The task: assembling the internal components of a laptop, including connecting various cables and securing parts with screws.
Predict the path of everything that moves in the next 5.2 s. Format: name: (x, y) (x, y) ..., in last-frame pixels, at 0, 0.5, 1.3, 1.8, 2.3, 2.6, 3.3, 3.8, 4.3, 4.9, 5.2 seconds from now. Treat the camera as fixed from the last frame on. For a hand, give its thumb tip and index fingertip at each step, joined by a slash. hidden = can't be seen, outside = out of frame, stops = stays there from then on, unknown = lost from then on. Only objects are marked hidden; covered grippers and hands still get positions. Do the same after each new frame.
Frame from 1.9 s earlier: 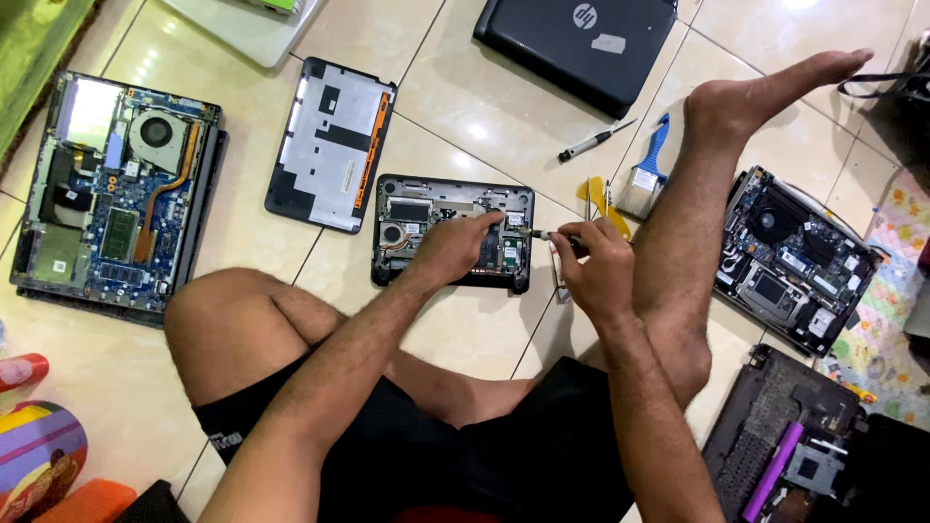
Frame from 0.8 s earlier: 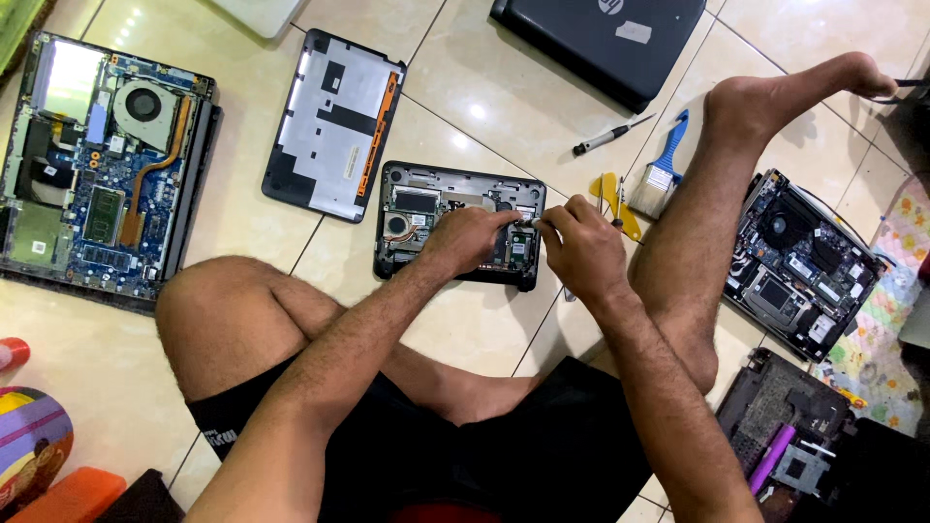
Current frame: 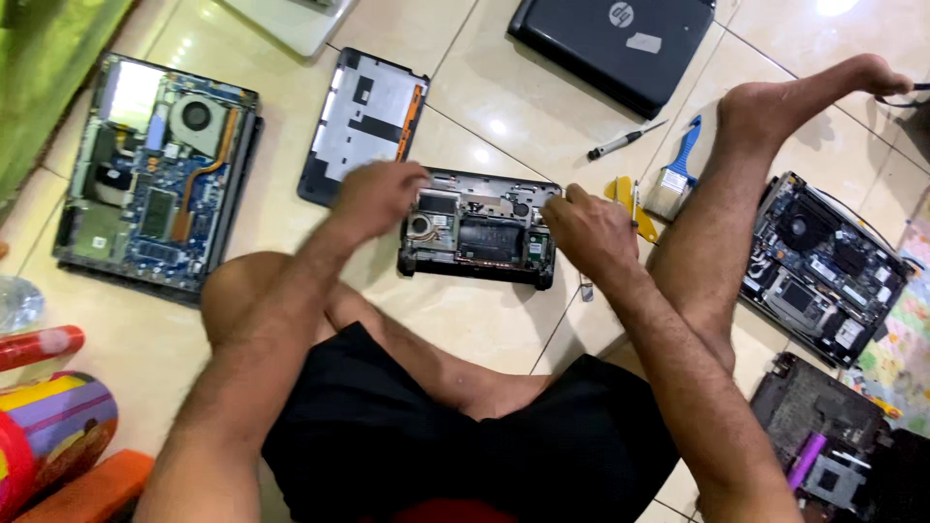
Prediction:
black and silver precision screwdriver: (558, 212) (563, 211) (565, 215) (593, 227) (593, 269) (595, 267) (594, 266) (590, 233) (588, 233) (574, 224) (575, 222)
left hand: (418, 191)/(427, 187) (360, 205)/(357, 206) (420, 204)/(419, 213) (509, 266)/(509, 264) (521, 263)/(519, 261) (519, 259)/(517, 256) (523, 260)/(521, 252) (533, 234)/(544, 201) (531, 233)/(537, 186) stops
right hand: (551, 215)/(551, 213) (556, 219)/(556, 205) (553, 223)/(543, 201) (566, 238)/(577, 215) (580, 267)/(609, 259) (582, 263)/(610, 256) (581, 261)/(605, 251) (572, 231)/(588, 228) (568, 232)/(579, 228) (570, 226)/(568, 211) (574, 227)/(571, 209)

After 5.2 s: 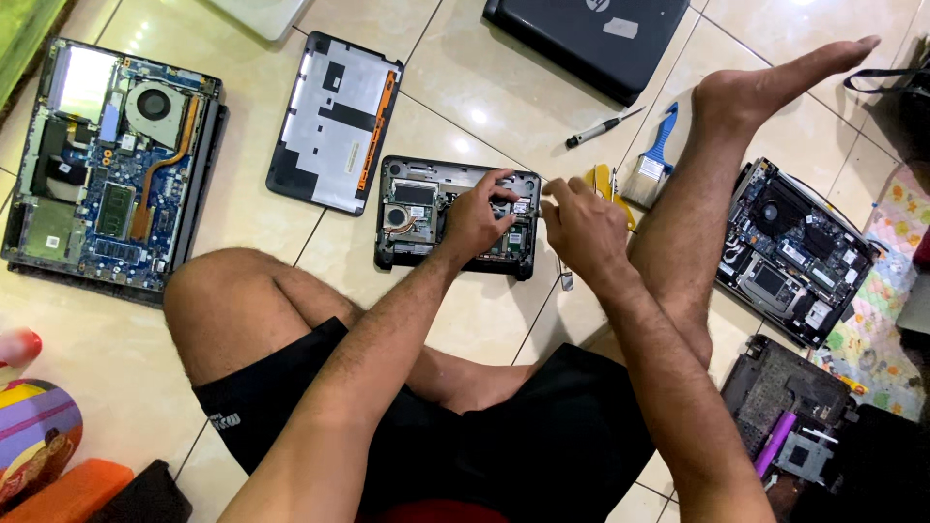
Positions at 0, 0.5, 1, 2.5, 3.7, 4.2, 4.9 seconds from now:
black and silver precision screwdriver: (551, 208) (549, 212) (550, 215) (523, 307) stops
left hand: (513, 220)/(513, 173) (511, 220)/(512, 174) (512, 223)/(517, 194) (519, 215)/(520, 206) (515, 227)/(514, 223) (508, 202)/(516, 192) (512, 218)/(513, 204)
right hand: (551, 213)/(547, 194) (549, 210)/(546, 198) (544, 210)/(544, 198) (542, 245)/(538, 235) (526, 215)/(525, 209) (524, 220)/(528, 220) (526, 220)/(529, 218)

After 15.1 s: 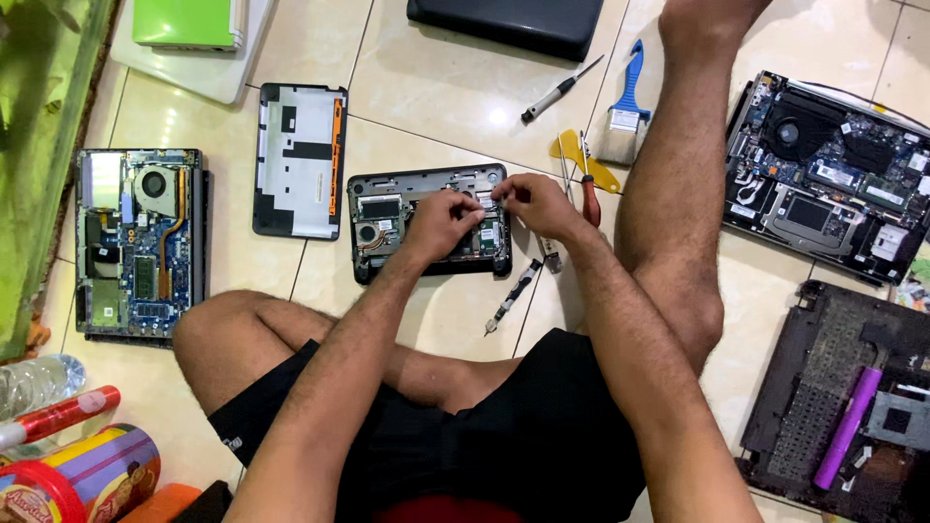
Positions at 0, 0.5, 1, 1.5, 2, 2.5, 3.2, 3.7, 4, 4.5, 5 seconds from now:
left hand: (478, 215)/(478, 211) (486, 213)/(483, 211) (479, 212)/(478, 206) (473, 203)/(474, 192) (475, 210)/(476, 200) stops

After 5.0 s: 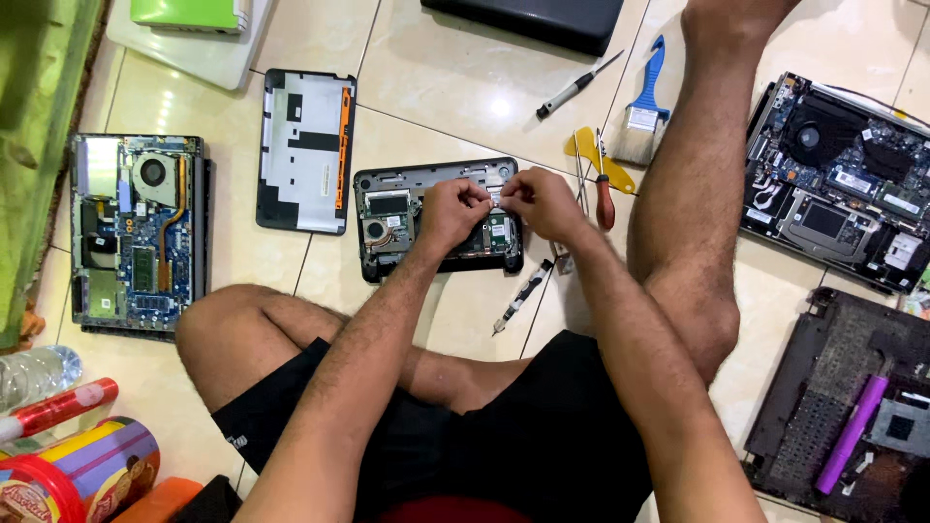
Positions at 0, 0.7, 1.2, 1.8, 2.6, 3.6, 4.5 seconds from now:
left hand: (488, 203)/(488, 195) (490, 202)/(488, 194) (495, 204)/(489, 199) (496, 205)/(490, 203) (488, 212)/(489, 205) (398, 256)/(397, 230) (352, 212)/(343, 210)
right hand: (508, 203)/(512, 198) (510, 198)/(508, 189) (511, 203)/(511, 191) (511, 201)/(510, 195) (511, 204)/(512, 190) (490, 271)/(505, 225) (506, 250)/(518, 210)

